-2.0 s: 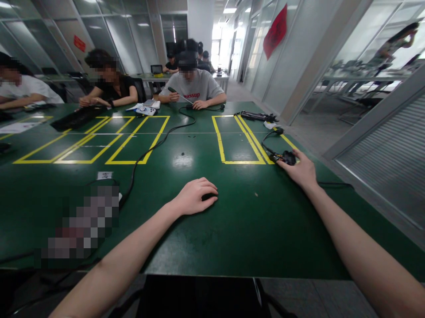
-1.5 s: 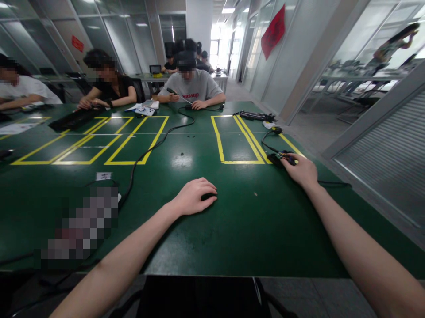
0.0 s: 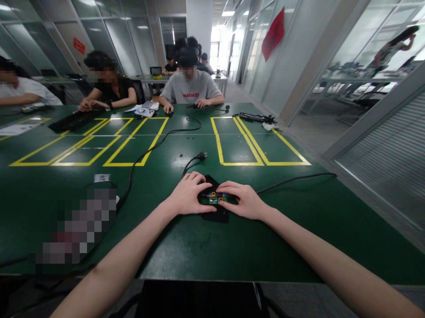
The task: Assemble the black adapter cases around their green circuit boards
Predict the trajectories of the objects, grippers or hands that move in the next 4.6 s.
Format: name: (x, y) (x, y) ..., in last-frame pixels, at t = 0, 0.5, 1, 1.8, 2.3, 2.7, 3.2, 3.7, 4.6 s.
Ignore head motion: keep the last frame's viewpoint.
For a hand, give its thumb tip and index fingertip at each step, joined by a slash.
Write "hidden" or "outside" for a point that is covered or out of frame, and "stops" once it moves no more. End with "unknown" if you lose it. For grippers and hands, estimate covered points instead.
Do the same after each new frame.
black adapter case bottom half: (215, 216) (215, 216) (215, 216) (215, 216) (215, 216) (217, 206) stops
left hand: (215, 212)/(212, 189) (217, 206)/(213, 193) (202, 197)/(206, 193) (200, 192)/(200, 195) (200, 200)/(201, 202) (201, 201)/(202, 201) (198, 199)/(201, 198) (198, 200)/(196, 203) (203, 184)/(203, 182)
right hand: (220, 202)/(214, 197) (217, 204)/(212, 194) (219, 201)/(212, 190) (227, 191)/(232, 195) (227, 199)/(226, 199) (229, 197)/(227, 198) (228, 198)/(225, 198) (226, 200)/(227, 202) (224, 187)/(224, 188)

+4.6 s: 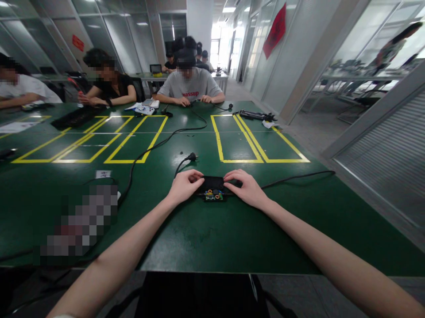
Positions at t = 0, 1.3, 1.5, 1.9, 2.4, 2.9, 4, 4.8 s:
black adapter case top half: (213, 183) (215, 185) (215, 186) (215, 193) stops
left hand: (203, 180)/(203, 179) (205, 184)/(204, 180) (204, 181)/(204, 184) (208, 192)/(203, 190) (211, 191)/(206, 192) (214, 188)/(210, 193) (214, 200)/(212, 193) (222, 204)/(216, 192)
right hand: (224, 183)/(224, 185) (224, 187)/(226, 181) (226, 185)/(224, 184) (225, 191)/(223, 190) (222, 192)/(225, 195) (218, 190)/(225, 196) (224, 203)/(218, 193) (219, 199)/(221, 194)

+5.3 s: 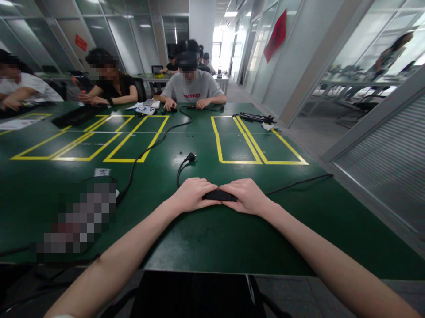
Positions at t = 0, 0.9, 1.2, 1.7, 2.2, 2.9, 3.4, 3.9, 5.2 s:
green circuit board with power cord: (213, 196) (213, 196) (213, 196) (213, 196) (213, 196) (287, 160) (293, 159) (265, 165) (215, 196)
black adapter case top half: (218, 194) (220, 188) (256, 155) (288, 156) hidden hidden hidden hidden (214, 182)
black adapter case bottom half: (218, 200) (221, 193) (254, 159) (285, 160) (278, 166) (283, 163) (283, 164) (259, 169) (216, 208)
left hand: (221, 204)/(217, 192) (216, 194)/(220, 181) (215, 194)/(222, 184) (212, 192)/(218, 187) (211, 193)/(218, 187) (212, 193)/(216, 190) (212, 194)/(216, 192) (212, 193)/(215, 191) (216, 213)/(212, 191)
right hand: (219, 200)/(219, 196) (222, 193)/(225, 190) (255, 160)/(259, 159) (286, 160)/(294, 154) unknown

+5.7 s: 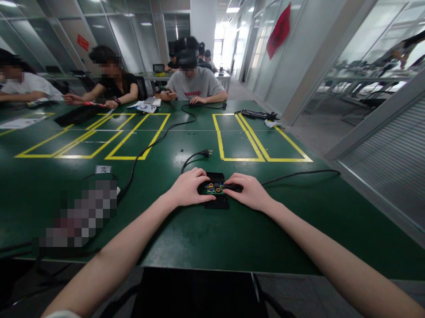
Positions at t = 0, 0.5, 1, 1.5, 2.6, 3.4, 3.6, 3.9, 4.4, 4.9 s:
left hand: (215, 200)/(210, 184) (200, 190)/(199, 188) (200, 188)/(198, 187) (202, 198)/(197, 195) (202, 196)/(198, 194) (202, 197)/(197, 195) (202, 197)/(197, 194) (203, 196)/(199, 196) (203, 195)/(201, 195) (203, 193)/(201, 196)
right hand: (224, 189)/(223, 188) (226, 190)/(215, 186) (226, 187)/(217, 186) (226, 194)/(218, 194) (228, 192)/(219, 189) (229, 195)/(220, 192) (230, 194)/(221, 192) (230, 195)/(223, 192) (230, 198)/(235, 198) (228, 200)/(233, 199)

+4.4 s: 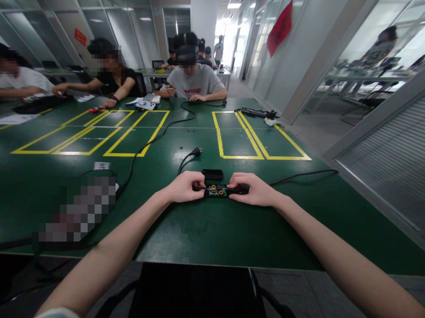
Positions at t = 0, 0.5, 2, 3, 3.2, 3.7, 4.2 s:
black adapter case top half: (212, 175) (212, 175) (214, 177) (216, 184) (217, 185) stops
left hand: (202, 192)/(200, 192) (202, 190)/(199, 193) (204, 177)/(203, 178) (203, 183)/(203, 183) (205, 185)/(202, 187) (208, 194)/(202, 186) (209, 195)/(209, 184)
right hand: (229, 195)/(234, 195) (226, 197)/(231, 196) (226, 178)/(227, 181) (230, 181)/(230, 185) (228, 181)/(230, 184) (225, 193)/(225, 186) (226, 198)/(219, 186)

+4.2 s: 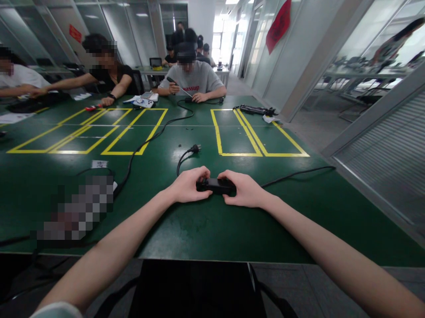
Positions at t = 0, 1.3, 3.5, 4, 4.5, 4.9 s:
black adapter case bottom half: (216, 191) (222, 190) hidden hidden hidden (238, 170)
left hand: (208, 193)/(208, 181) (217, 190)/(222, 180) (211, 186)/(215, 181) (211, 186)/(215, 182) (211, 186)/(214, 184) (214, 189)/(218, 180)
right hand: (224, 196)/(217, 184) (222, 187)/(213, 185) unknown

